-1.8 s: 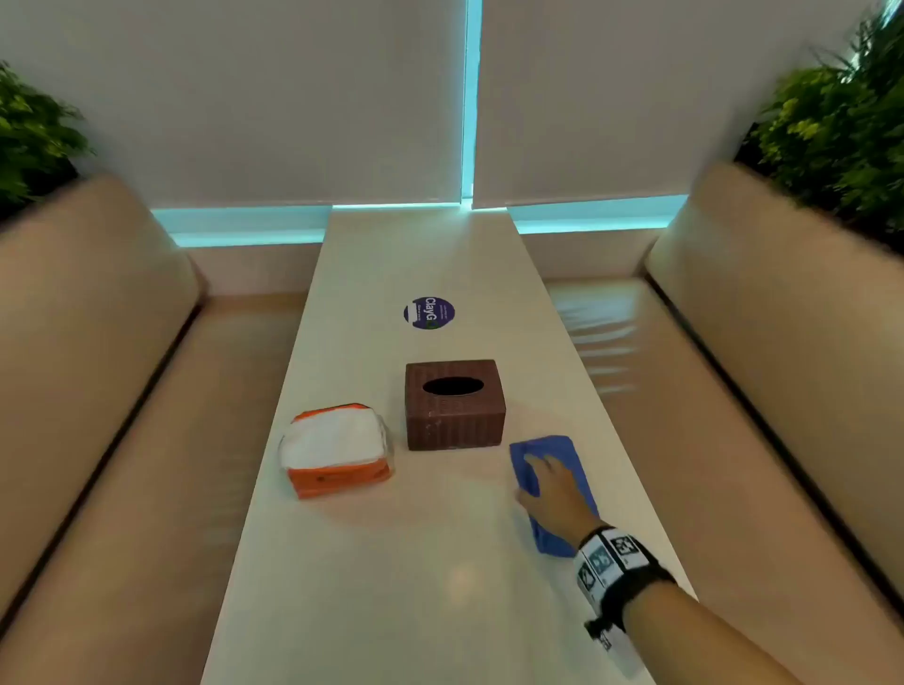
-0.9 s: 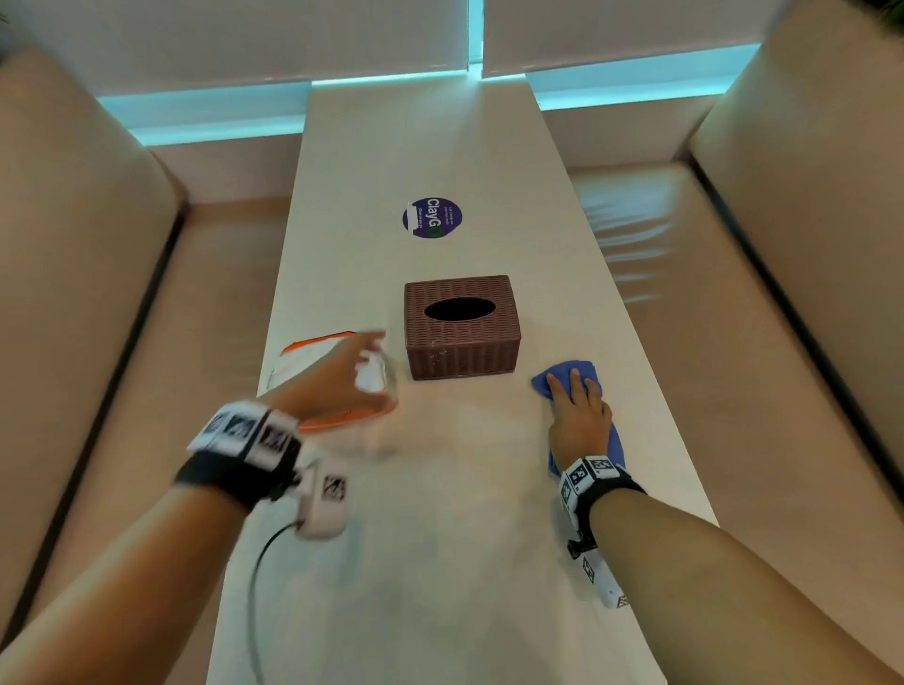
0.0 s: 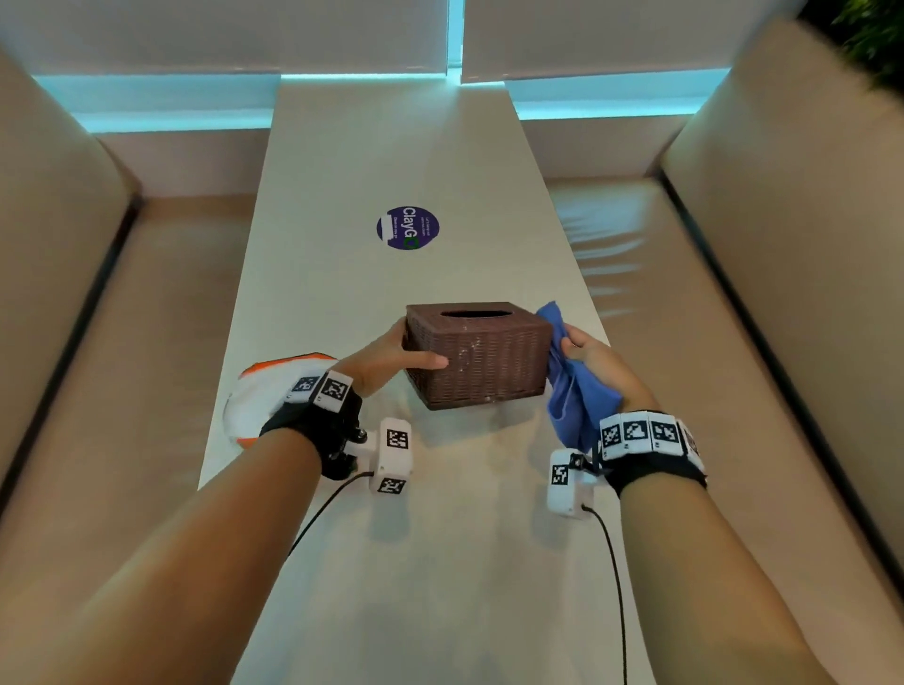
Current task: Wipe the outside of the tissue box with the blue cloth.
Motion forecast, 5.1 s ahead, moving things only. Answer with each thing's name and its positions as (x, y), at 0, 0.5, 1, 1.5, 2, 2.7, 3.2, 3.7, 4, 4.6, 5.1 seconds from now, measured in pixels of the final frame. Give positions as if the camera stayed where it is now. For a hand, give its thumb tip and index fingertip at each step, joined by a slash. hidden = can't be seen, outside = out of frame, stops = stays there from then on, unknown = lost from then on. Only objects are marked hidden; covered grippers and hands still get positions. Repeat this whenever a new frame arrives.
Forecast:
blue cloth: (573, 384) (466, 374) (504, 381) (485, 363) (491, 377) (468, 364) (453, 374) (467, 364) (504, 383) (514, 385) (560, 389)
brown woven tissue box: (477, 353) (447, 382) (447, 374) (445, 368) (447, 362) (453, 365) (467, 364) (466, 365) (453, 367) (449, 369) (477, 354)
flat brown tissue box lid: hidden hidden hidden hidden hidden hidden hidden hidden (444, 412) (442, 412) (472, 402)
left hand: (450, 370)/(447, 325) (429, 368)/(431, 362) (418, 356)/(424, 362) (435, 350)/(437, 353) (439, 327)/(415, 337) (433, 326)/(434, 347) (431, 325)/(438, 353) (445, 330)/(438, 350) (435, 330)/(433, 354) (424, 340)/(433, 364) (430, 340)/(432, 341)
right hand: (558, 343)/(542, 330) (450, 340)/(454, 295) (520, 337)/(507, 335) (514, 325)/(519, 310) (508, 331)/(528, 312) (474, 352)/(465, 321) (451, 378)/(434, 353) (454, 344)/(455, 307) (517, 329)/(524, 321) (513, 334)/(496, 322) (549, 351)/(538, 385)

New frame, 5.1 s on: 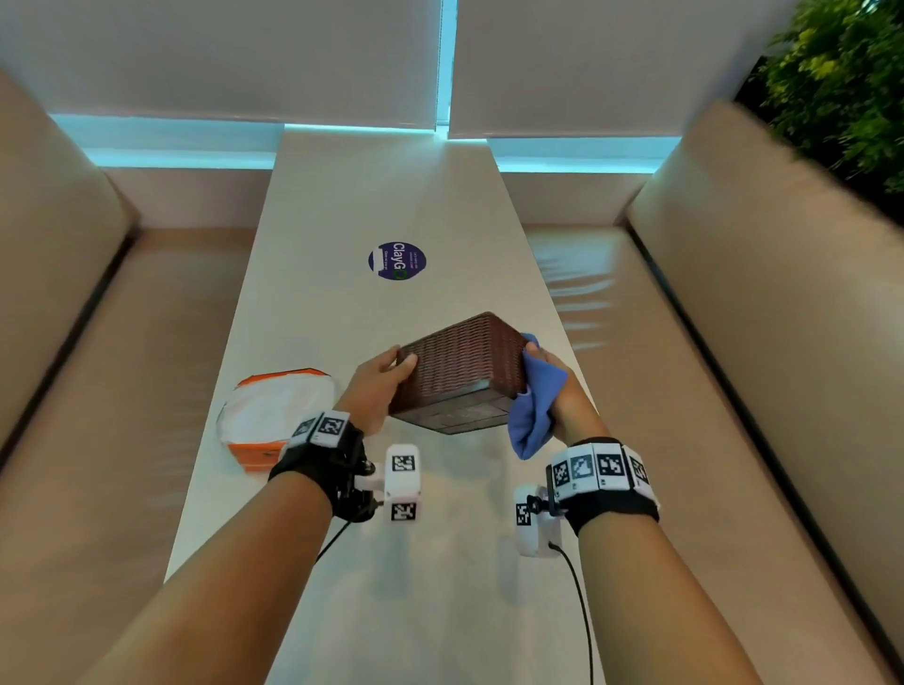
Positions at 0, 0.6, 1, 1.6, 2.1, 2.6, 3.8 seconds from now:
blue cloth: (534, 401) (475, 385) (484, 387) (505, 400) (521, 411) (491, 388) (555, 403)
brown woven tissue box: (459, 371) (446, 400) (443, 396) (454, 392) (463, 389) (443, 403) (471, 383)
flat brown tissue box lid: (455, 412) (438, 446) (432, 450) (445, 438) (455, 429) (428, 444) (467, 425)
left hand: (417, 355)/(419, 357) (439, 369)/(452, 386) (462, 360)/(464, 387) unknown
right hand: (524, 366)/(514, 399) (463, 360)/(483, 326) (467, 363)/(493, 337) unknown

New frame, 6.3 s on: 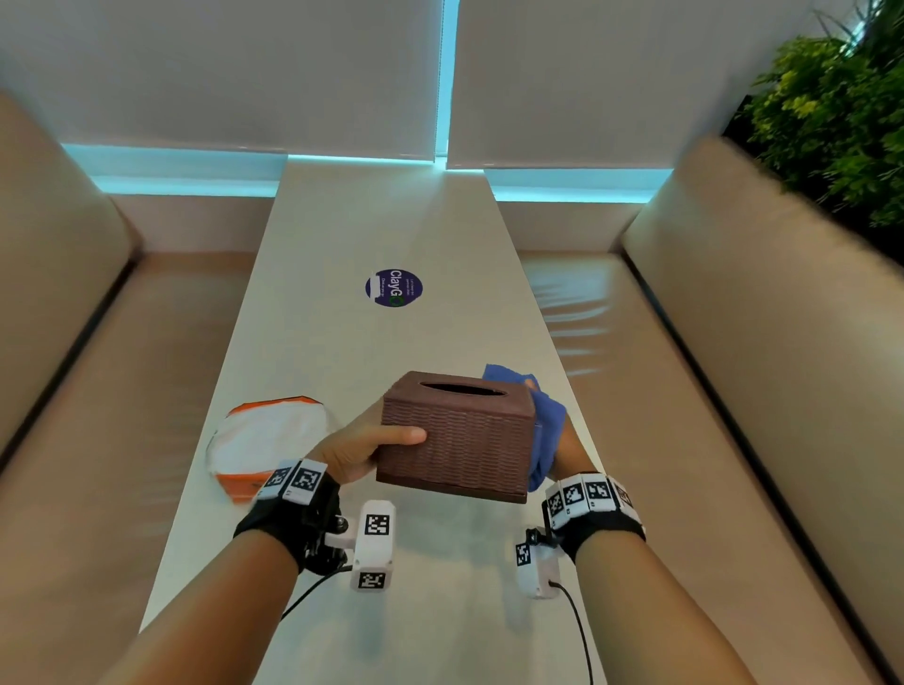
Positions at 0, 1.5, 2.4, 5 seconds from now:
blue cloth: (542, 421) (450, 417) (491, 437) (526, 451)
brown woven tissue box: (458, 435) (455, 432) (445, 422) (456, 433)
left hand: (432, 446)/(440, 401) (444, 464)/(421, 376) (442, 462)/(425, 365) (437, 475)/(413, 381)
right hand: (528, 410)/(517, 407) (418, 388)/(418, 352) (488, 387)/(500, 375) (520, 394)/(509, 423)

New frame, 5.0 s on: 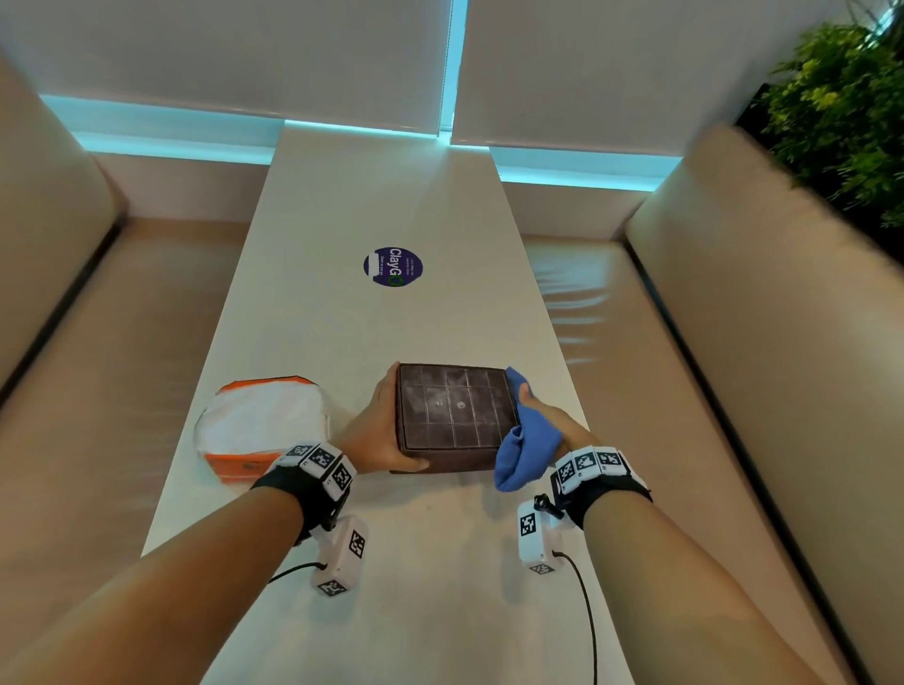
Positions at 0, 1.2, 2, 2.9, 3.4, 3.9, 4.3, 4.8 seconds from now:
blue cloth: (525, 441) (427, 376) (443, 376) (462, 361) (457, 365) (426, 379) (472, 359) (469, 377)
brown woven tissue box: (455, 419) (429, 404) (430, 403) (433, 398) (434, 397) (447, 394) (439, 394) (436, 396)
flat brown tissue box lid: (456, 405) (429, 394) (426, 393) (429, 388) (431, 387) (447, 384) (438, 383) (434, 386)
left hand: (434, 462)/(412, 365) (423, 438)/(395, 357) (422, 440)/(404, 363) (426, 440)/(401, 361) (426, 441)/(403, 361) (430, 433)/(401, 357) (427, 439)/(405, 359) (424, 440)/(401, 363)
right hand: (521, 383)/(509, 412) (405, 367)/(415, 335) (429, 366)/(433, 333) (455, 343)/(478, 313) (447, 350)/(462, 318) (411, 367)/(416, 331) (476, 346)/(492, 327) (462, 365)/(471, 334)

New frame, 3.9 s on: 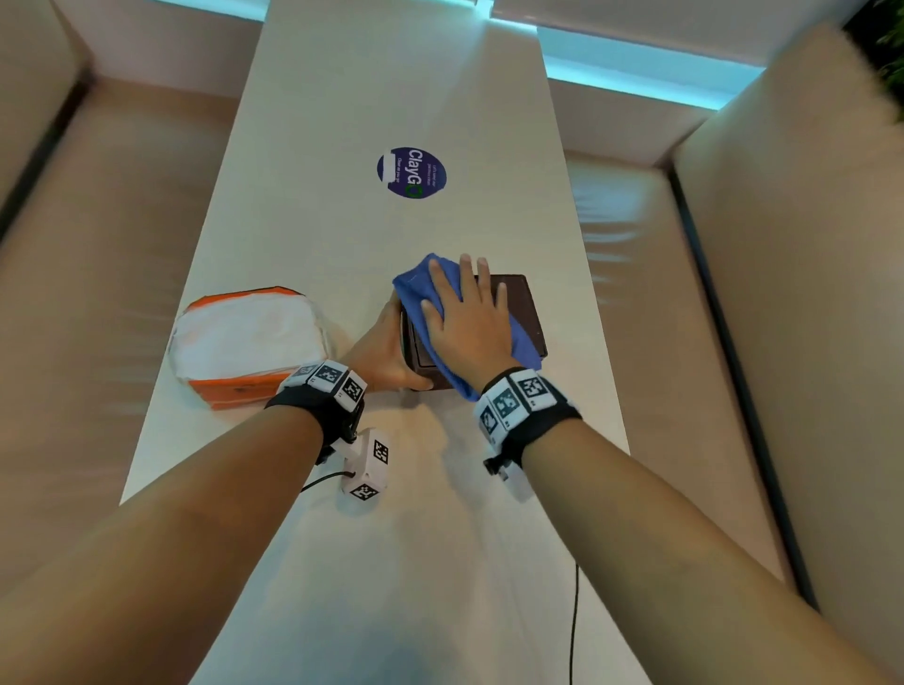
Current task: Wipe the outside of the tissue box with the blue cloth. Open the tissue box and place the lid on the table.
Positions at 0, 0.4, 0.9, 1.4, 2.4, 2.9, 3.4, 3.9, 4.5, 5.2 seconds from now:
blue cloth: (459, 325) (508, 300) (508, 324) (550, 331) (544, 353) (541, 365) stops
brown woven tissue box: (469, 335) (460, 333) (456, 336) (461, 323) (431, 300) (424, 311) (444, 299) (444, 299) (444, 299) (425, 322)
flat brown tissue box lid: (469, 322) (460, 320) (454, 323) (461, 308) (421, 279) (407, 266) (471, 225) hidden hidden (418, 429)
left hand: (447, 377)/(418, 285) (442, 382)/(423, 288) (439, 383)/(418, 292) (428, 368)/(413, 277) (407, 341)/(393, 246) (397, 341)/(388, 258) (390, 345)/(367, 257) unknown
right hand: (431, 300)/(440, 256) (506, 281)/(526, 260) (490, 302)/(503, 267) (555, 301)/(562, 285) (403, 323)/(396, 223) (393, 313)/(366, 230) (487, 219)/(526, 160) unknown

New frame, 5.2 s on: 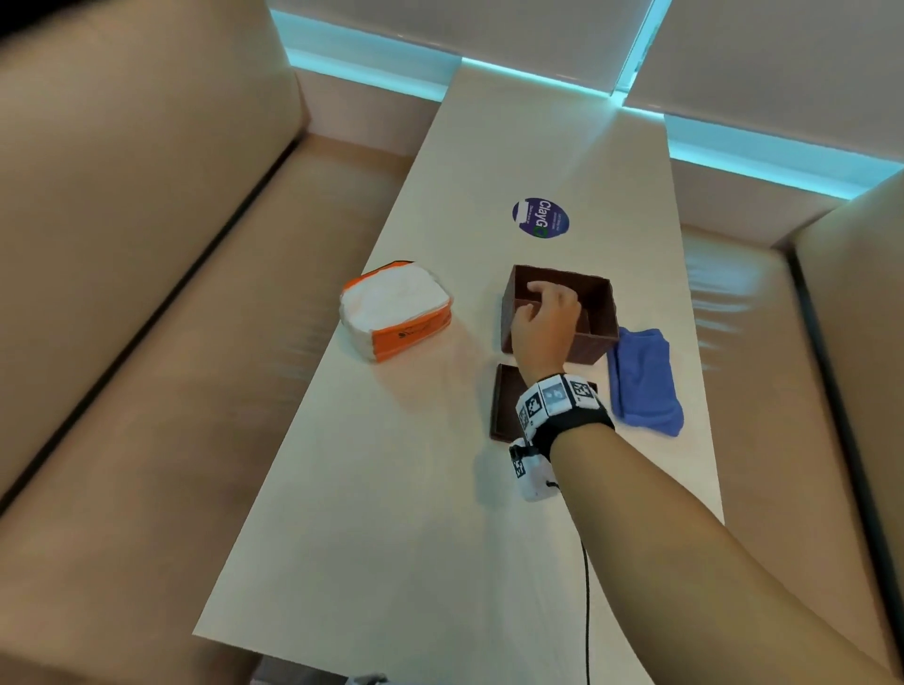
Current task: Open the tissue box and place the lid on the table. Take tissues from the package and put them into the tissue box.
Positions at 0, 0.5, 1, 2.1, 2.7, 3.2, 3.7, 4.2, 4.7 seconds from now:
stack of white tissues: (393, 297) hidden hidden (423, 229) (518, 297) (551, 281) (540, 266) (518, 281) (515, 287)

